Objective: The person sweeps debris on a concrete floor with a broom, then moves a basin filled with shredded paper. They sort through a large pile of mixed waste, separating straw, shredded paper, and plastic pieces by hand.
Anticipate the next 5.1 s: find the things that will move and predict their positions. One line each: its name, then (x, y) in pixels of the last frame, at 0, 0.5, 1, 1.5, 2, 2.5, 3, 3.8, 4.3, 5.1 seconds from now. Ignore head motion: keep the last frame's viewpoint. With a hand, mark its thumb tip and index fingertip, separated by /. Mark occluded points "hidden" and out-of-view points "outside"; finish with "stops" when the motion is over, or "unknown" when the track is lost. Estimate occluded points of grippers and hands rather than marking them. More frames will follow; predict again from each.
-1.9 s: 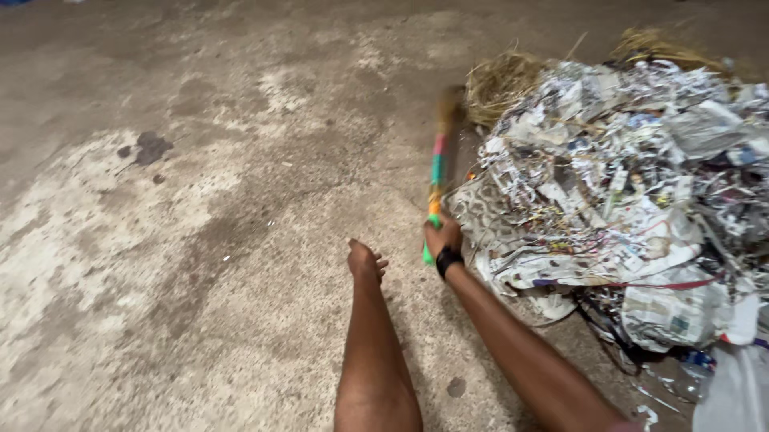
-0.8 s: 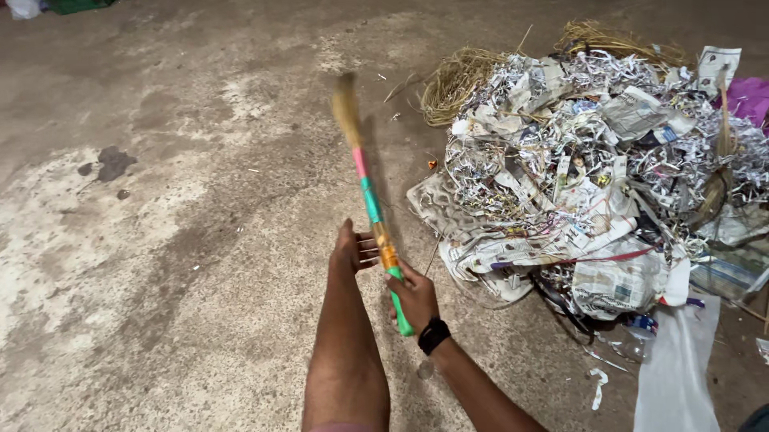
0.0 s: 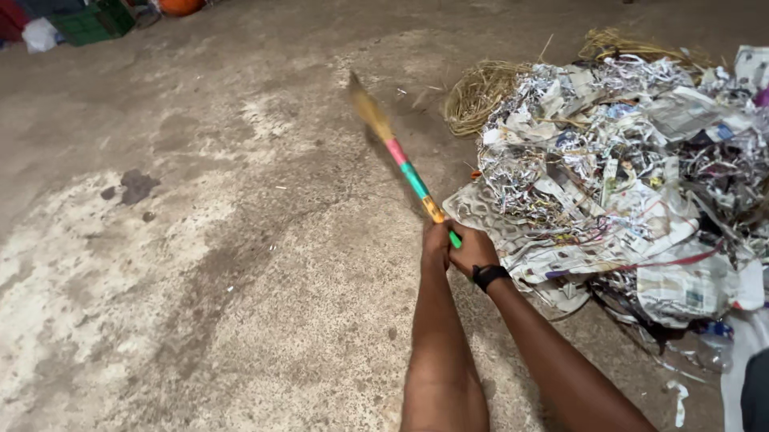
grass broom with multicolored handle: (404, 166) (333, 206) (433, 140) (405, 133) (389, 64) (334, 121) (343, 95) (404, 100) (412, 152) (370, 129)
left hand: (453, 201)/(456, 205) (378, 221)/(393, 229) (326, 247)/(339, 252) (363, 162)/(368, 170) (388, 33)/(392, 58) (378, 92)/(394, 102) (393, 110)/(392, 98) (313, 136)/(314, 128) (380, 197)/(378, 187) (353, 178)/(348, 185)
right hand: (445, 236)/(442, 219) (402, 250)/(387, 228) (431, 181)/(431, 167) (412, 176)/(410, 168) (399, 125)/(401, 117) (366, 148)/(362, 144) (338, 147)/(345, 136) (402, 155)/(411, 141) (428, 205)/(433, 195) (384, 200)/(397, 186)

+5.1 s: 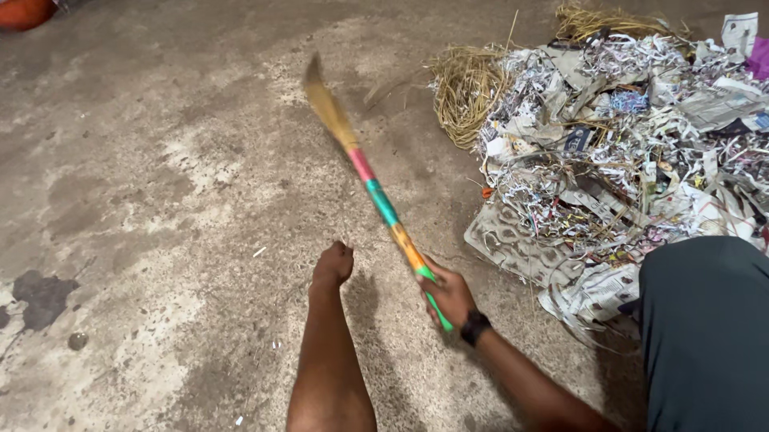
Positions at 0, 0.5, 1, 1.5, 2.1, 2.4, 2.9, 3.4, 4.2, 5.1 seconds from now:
grass broom with multicolored handle: (373, 187) (423, 167) (388, 172) (419, 169) (348, 145) (317, 178) (408, 117) (283, 149) (433, 71) (382, 83)
left hand: (353, 241)/(345, 247) (350, 243)/(342, 245) (360, 239)/(352, 242) (359, 240)/(349, 241) (378, 246)/(370, 241) (375, 253)/(370, 244) (369, 256)/(365, 248) (285, 285)/(280, 275) (358, 219)/(368, 204) (392, 98)/(391, 68)
right hand: (416, 277)/(421, 249) (439, 215)/(437, 202) (412, 247)/(418, 226) (446, 222)/(448, 207) (386, 221)/(388, 190) (366, 227)/(357, 202) (405, 162)/(407, 148) (324, 188)/(322, 167) (412, 110)/(413, 112) (391, 122)/(393, 125)

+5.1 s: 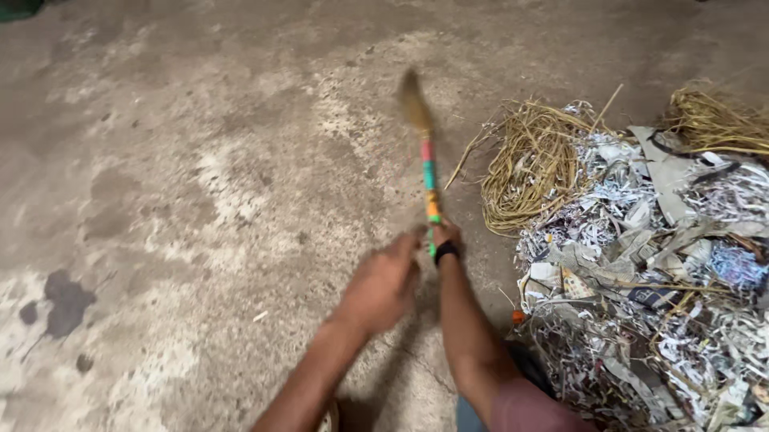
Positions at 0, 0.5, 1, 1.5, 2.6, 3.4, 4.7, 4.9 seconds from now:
grass broom with multicolored handle: (428, 163) (430, 111) (402, 155) (548, 153) (476, 232) (498, 360) (515, 236) (469, 203)
left hand: (413, 275)/(422, 231) (451, 285)/(478, 258) (377, 268)/(408, 238) (356, 283)/(395, 253) (350, 226)/(359, 212) (350, 229)/(349, 217) (353, 210)/(361, 209) (368, 208)/(375, 206)
right hand: (428, 212)/(431, 212) (410, 189)/(413, 189) (409, 217)/(410, 214) (529, 183)/(527, 185) (463, 306)/(482, 293) outside (488, 314)/(512, 302) (437, 297)/(467, 278)

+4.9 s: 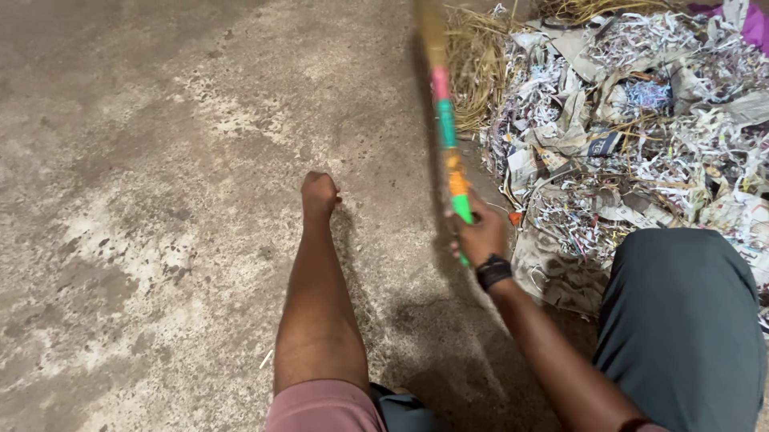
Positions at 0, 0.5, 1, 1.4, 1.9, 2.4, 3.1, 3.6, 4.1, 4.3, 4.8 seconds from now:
grass broom with multicolored handle: (443, 110) (357, 125) (492, 74) (375, 104) (291, 57) stops
left hand: (326, 174)/(331, 172) (338, 177)/(322, 167) (328, 191)/(316, 186) (357, 163)/(349, 157) (358, 116)/(361, 101) (55, 262)/(71, 241) outside unknown
right hand: (454, 217)/(469, 186) (397, 175)/(395, 146) (508, 141)/(521, 124) (404, 190)/(408, 166) (364, 121)/(360, 85) (589, 136)/(605, 149) outside outside outside outside outside

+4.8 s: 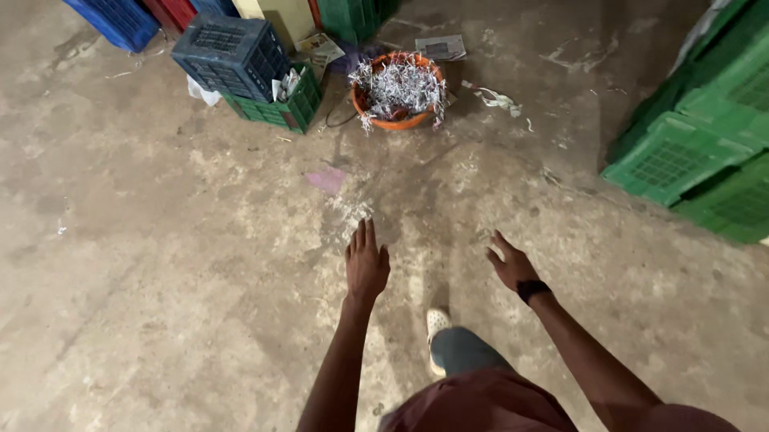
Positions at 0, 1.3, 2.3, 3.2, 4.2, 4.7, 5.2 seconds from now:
orange basin of shredded paper: (398, 90) (399, 99) (363, 80) (247, 299) outside outside outside
left hand: (384, 247)/(367, 218) (390, 74)/(379, 63) (364, 61)/(346, 57) (353, 243)/(337, 276) outside outside unknown
right hand: (485, 250)/(496, 226) (404, 93)/(409, 104) (407, 62)/(402, 66) (317, 214)/(314, 223) outside outside outside

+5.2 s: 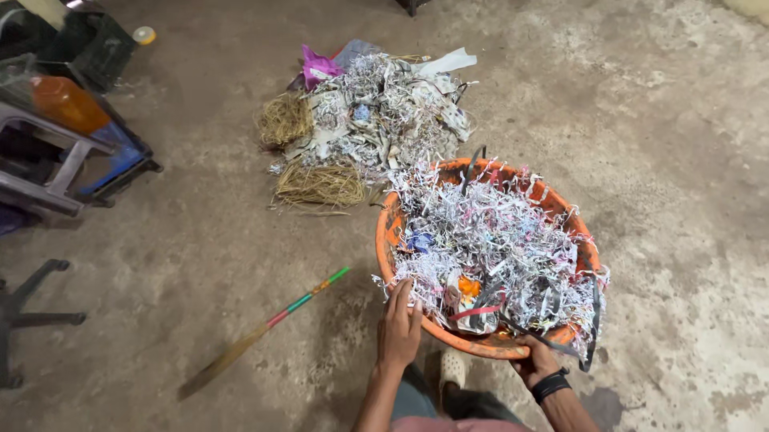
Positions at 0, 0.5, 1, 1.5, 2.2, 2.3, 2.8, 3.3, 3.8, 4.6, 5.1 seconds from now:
orange basin of shredded paper: (488, 257) (468, 196) (447, 185) (445, 205) stops
left hand: (417, 302)/(409, 280) (437, 205)/(432, 192) (441, 209)/(436, 198) (432, 221)/(426, 210) (391, 139)/(382, 132) (385, 132)/(377, 126) (317, 119)/(313, 106) (290, 91)/(288, 77) (291, 105)/(293, 91) (333, 113)/(334, 97) (335, 126)/(339, 112)
right hand: (517, 334)/(516, 334) (481, 238)/(475, 237) (450, 198)/(446, 198) (453, 220)/(449, 227) (429, 137)/(423, 149) (425, 131)/(419, 144) (355, 72)/(352, 89) (306, 62)/(327, 68) (315, 123)/(336, 123) (340, 135)/(356, 123) (350, 154)/(364, 143)

